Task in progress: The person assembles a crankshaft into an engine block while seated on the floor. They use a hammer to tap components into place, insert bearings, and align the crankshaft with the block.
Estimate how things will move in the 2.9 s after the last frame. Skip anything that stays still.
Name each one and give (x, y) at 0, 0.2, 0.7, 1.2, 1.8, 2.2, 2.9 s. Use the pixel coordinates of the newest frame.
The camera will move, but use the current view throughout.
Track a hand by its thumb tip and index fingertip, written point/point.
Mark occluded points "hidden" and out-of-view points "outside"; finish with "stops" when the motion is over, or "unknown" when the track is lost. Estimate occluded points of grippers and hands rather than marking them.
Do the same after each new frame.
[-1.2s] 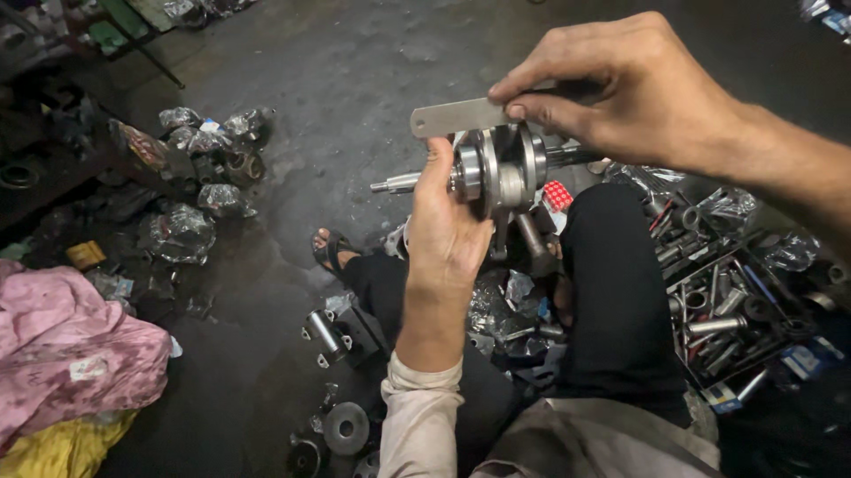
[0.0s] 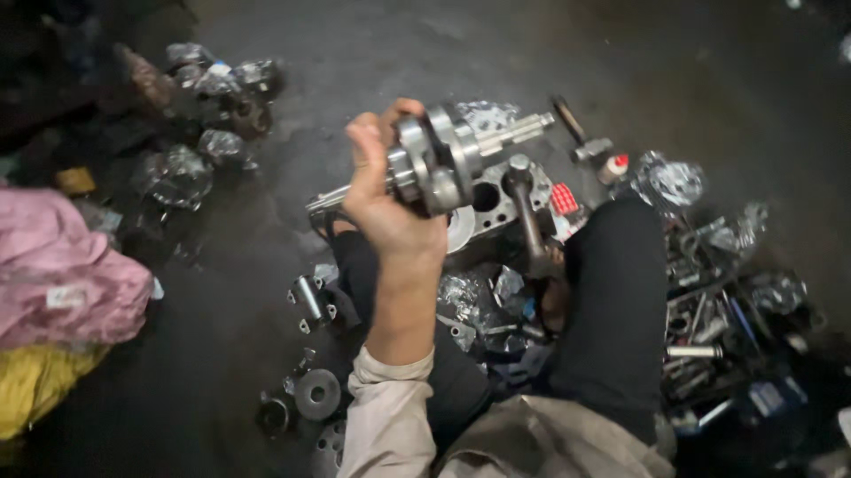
steel crankshaft assembly: (435, 159) (449, 178) (441, 170) (481, 175) (528, 156) (562, 146) (593, 151)
round silver metal disc: (453, 227) (453, 227) (453, 227) (453, 227) (442, 220) (424, 228) (416, 233)
metal-handled hammer: (527, 219) (527, 219) (527, 219) (527, 219) (527, 219) (527, 219) (559, 233)
left hand: (341, 125)/(382, 137) (375, 147)/(400, 151) (432, 163)/(414, 156) (493, 160)/(477, 151) (468, 207)/(461, 182) (459, 253)/(461, 207) (479, 298)/(473, 290)
right hand: (808, 246)/(816, 222) (761, 221)/(769, 201) (497, 160)/(471, 169) (505, 154)/(476, 170) (551, 155)/(533, 182) (594, 141)/(569, 178) (632, 145)/(604, 183)

